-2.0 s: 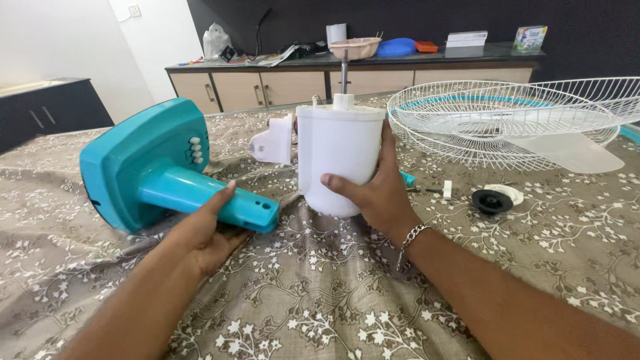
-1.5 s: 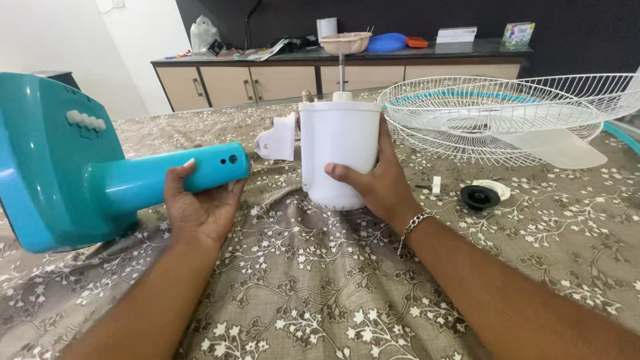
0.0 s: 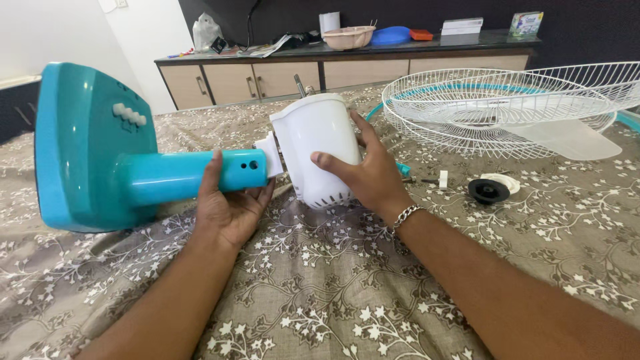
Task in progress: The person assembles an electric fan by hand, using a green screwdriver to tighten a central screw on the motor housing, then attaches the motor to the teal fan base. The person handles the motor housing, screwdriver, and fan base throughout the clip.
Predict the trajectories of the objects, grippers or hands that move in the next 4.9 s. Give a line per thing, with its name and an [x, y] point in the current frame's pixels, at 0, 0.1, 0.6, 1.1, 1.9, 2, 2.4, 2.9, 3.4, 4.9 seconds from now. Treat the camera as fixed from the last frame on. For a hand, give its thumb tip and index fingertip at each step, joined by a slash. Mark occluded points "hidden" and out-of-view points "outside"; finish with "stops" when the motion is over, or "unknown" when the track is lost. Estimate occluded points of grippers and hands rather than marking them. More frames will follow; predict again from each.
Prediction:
teal fan base: [125, 168] [129, 164] [126, 169] [120, 169] [114, 171] [109, 172] [136, 166] [143, 153] [134, 161] [141, 157]
white fan motor housing: [317, 150] [317, 150] [319, 157] [321, 166] [323, 165] [323, 165] [319, 165] [321, 166] [325, 165] [320, 161]
left hand: [223, 157]/[238, 158] [221, 157]/[239, 159] [228, 170]/[240, 161] [230, 178]/[235, 163] [217, 156]/[228, 160] [212, 152]/[228, 158] [227, 152]/[241, 165] [231, 160]/[239, 169] stops
right hand: [315, 158]/[353, 112] [318, 157]/[353, 114] [333, 143]/[344, 128] [325, 162]/[352, 148] [318, 164]/[348, 132] [318, 164]/[346, 132] [316, 166]/[344, 137] [315, 168]/[341, 141] [322, 161]/[352, 135] [439, 189]/[446, 168]

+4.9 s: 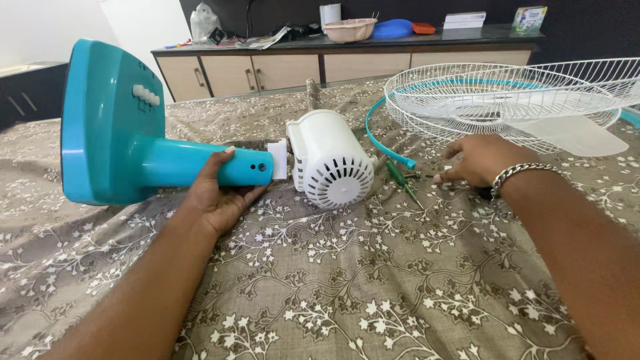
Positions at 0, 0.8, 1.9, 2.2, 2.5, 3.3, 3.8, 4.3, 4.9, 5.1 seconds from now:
bolt with white wing knob: hidden [328, 108] [246, 166] [247, 164] [246, 166] [253, 168] [250, 169] [250, 174] [248, 170] [248, 169]
right hand: [441, 182]/[448, 161] [327, 124]/[331, 107] [248, 192]/[269, 160] [237, 185]/[245, 137] [240, 188]/[257, 149] [259, 194]/[244, 160] [249, 176]/[271, 164] [260, 180]/[245, 162] [251, 178]/[246, 161] [259, 179]/[257, 156]

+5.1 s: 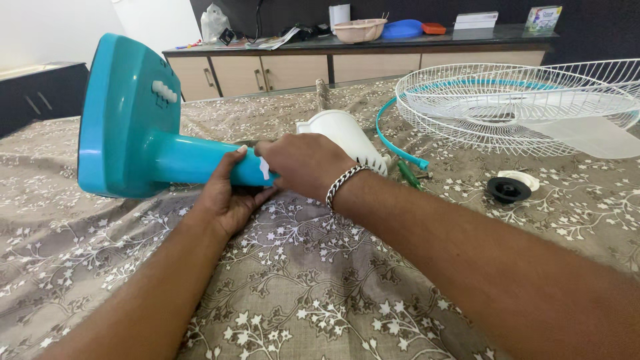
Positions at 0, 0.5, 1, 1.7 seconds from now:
right hand: [272, 179]/[271, 156] [258, 177]/[279, 167] [266, 178]/[266, 161] [263, 179]/[278, 164]

